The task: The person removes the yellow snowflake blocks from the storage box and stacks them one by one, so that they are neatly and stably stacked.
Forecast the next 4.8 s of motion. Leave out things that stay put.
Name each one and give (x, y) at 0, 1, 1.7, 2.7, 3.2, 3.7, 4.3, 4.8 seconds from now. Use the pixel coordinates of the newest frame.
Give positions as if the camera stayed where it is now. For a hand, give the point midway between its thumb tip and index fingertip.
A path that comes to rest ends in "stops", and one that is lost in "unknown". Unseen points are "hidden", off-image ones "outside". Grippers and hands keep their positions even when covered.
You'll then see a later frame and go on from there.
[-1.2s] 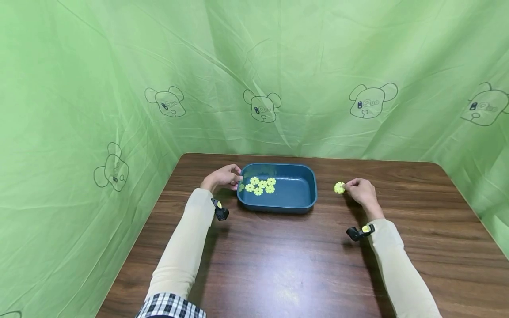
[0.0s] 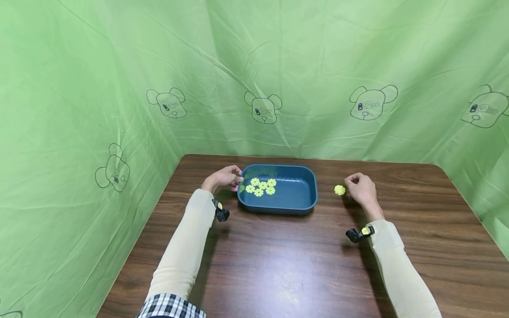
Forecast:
yellow snowflake block: (270, 190) (270, 190) (270, 190) (270, 190) (272, 193) (272, 189) (277, 183) (287, 176)
right hand: (349, 181) (313, 171) (286, 179) (269, 191) (273, 194) (274, 187) (279, 181) (291, 174)

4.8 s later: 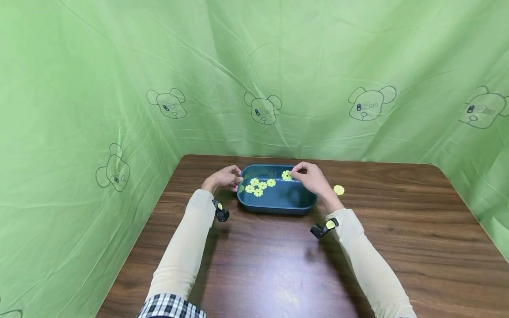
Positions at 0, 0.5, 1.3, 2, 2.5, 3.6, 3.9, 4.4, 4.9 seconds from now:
yellow snowflake block: (286, 176) (300, 176) (315, 178) (332, 179) (339, 187) stops
right hand: (290, 174) (304, 173) (320, 176) (338, 178) (346, 186) (348, 185) (348, 181) (337, 174) (320, 171)

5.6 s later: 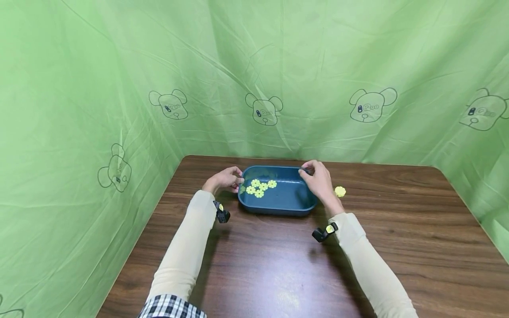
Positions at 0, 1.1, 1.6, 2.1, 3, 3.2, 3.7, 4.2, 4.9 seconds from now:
yellow snowflake block: (272, 184) (272, 184) (272, 184) (272, 185) (273, 190) (272, 188) (275, 182) (283, 177) (299, 170)
right hand: (301, 169) (275, 182) (271, 184) (271, 186) (275, 191) (275, 188) (278, 182) (287, 175) (304, 169)

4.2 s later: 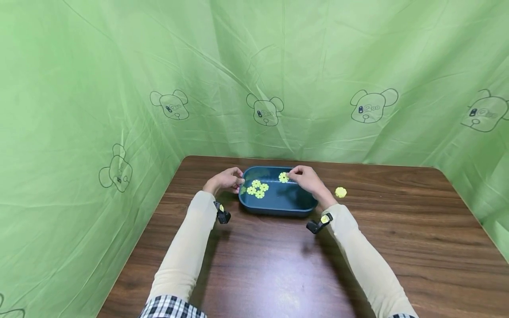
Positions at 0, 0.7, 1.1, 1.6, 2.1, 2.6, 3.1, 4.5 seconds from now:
yellow snowflake block: (284, 178) (300, 171) (307, 174) (318, 177) (330, 179) (340, 186) (341, 189) (341, 191)
right hand: (287, 176) (305, 169) (314, 172) (324, 175) (336, 179) (347, 185) (348, 189) (352, 183)

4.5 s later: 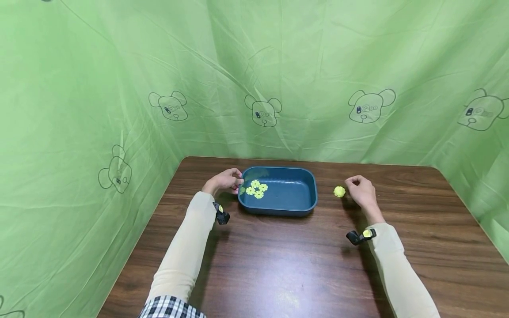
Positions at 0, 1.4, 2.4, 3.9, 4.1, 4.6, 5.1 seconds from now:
right hand: (350, 183) (307, 176) (274, 185) (262, 190) (266, 192) (269, 189) (273, 183)

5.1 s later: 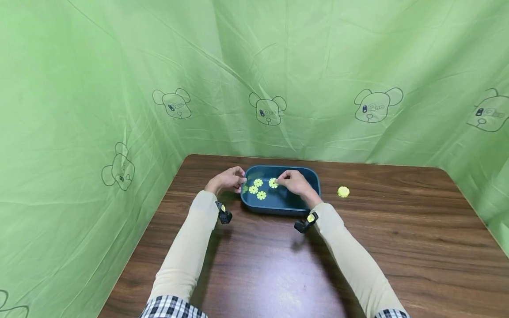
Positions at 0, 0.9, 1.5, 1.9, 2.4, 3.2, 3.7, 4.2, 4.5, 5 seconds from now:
yellow snowflake block: (274, 183) (287, 179) (298, 178) (307, 176) (321, 178) (341, 183) (345, 190) stops
right hand: (276, 182) (291, 177) (303, 176) (312, 175) (327, 178) (347, 183) (352, 190) (351, 190) (352, 187) (343, 178)

